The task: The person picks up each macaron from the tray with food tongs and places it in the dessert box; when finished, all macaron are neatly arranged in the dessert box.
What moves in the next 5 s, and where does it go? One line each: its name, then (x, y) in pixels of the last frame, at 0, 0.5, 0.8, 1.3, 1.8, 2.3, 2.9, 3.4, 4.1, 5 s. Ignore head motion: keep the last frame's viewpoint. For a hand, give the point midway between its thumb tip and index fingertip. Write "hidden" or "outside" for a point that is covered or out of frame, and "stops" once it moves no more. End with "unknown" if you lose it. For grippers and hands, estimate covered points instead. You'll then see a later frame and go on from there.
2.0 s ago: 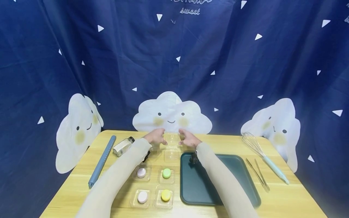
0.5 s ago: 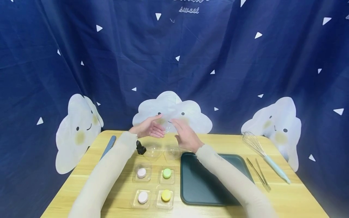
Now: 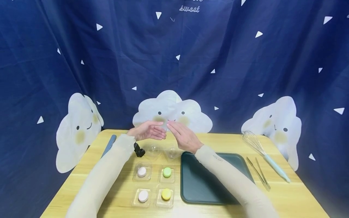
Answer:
clear plastic dome lid: (168, 129) (170, 127) (170, 131) (170, 149) (168, 167) (167, 170) stops
left hand: (163, 128) (165, 126) (165, 128) (168, 146) (166, 167) (165, 171) (164, 174) (164, 174) (163, 171) (148, 155)
right hand: (171, 129) (172, 125) (172, 128) (173, 147) (170, 167) (169, 172) (168, 175) (168, 174) (171, 171) (155, 145)

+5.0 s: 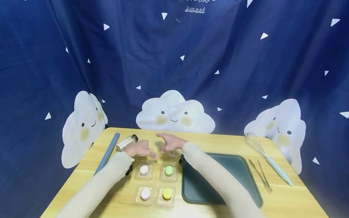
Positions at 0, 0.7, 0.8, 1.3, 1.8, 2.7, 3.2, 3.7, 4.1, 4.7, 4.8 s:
clear plastic dome lid: (155, 151) (156, 150) (156, 149) (157, 140) (157, 139) (160, 137) (159, 141) (153, 164) (145, 187) (145, 191) (145, 192)
left hand: (151, 154) (151, 153) (151, 150) (152, 138) (153, 137) (154, 136) (154, 141) (148, 162) (143, 186) (142, 192) (142, 193)
right hand: (157, 144) (156, 146) (156, 146) (158, 138) (161, 135) (162, 133) (160, 142) (154, 165) (149, 188) (148, 194) (148, 195)

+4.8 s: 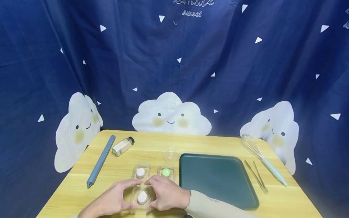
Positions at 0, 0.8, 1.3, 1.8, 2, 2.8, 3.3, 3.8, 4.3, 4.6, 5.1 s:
left hand: (139, 196) (135, 198) (135, 198) (134, 196) (131, 188) (151, 133) (165, 148) (168, 153) (169, 155) (168, 155) (168, 152)
right hand: (144, 198) (141, 201) (142, 199) (144, 196) (143, 190) (168, 137) (174, 150) (171, 152) (171, 153) (170, 153) (170, 151)

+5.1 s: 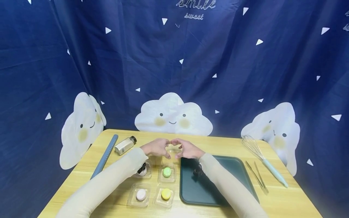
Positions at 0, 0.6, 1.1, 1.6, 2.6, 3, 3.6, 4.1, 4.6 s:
clear plastic dome lid: (173, 150) (172, 139) (172, 139) (172, 137) (173, 164) (168, 185) (166, 192) stops
left hand: (170, 151) (166, 135) (168, 138) (165, 134) (170, 163) (164, 183) (162, 193) (164, 195) (163, 197)
right hand: (171, 150) (176, 134) (174, 138) (171, 138) (175, 164) (169, 185) (166, 196) stops

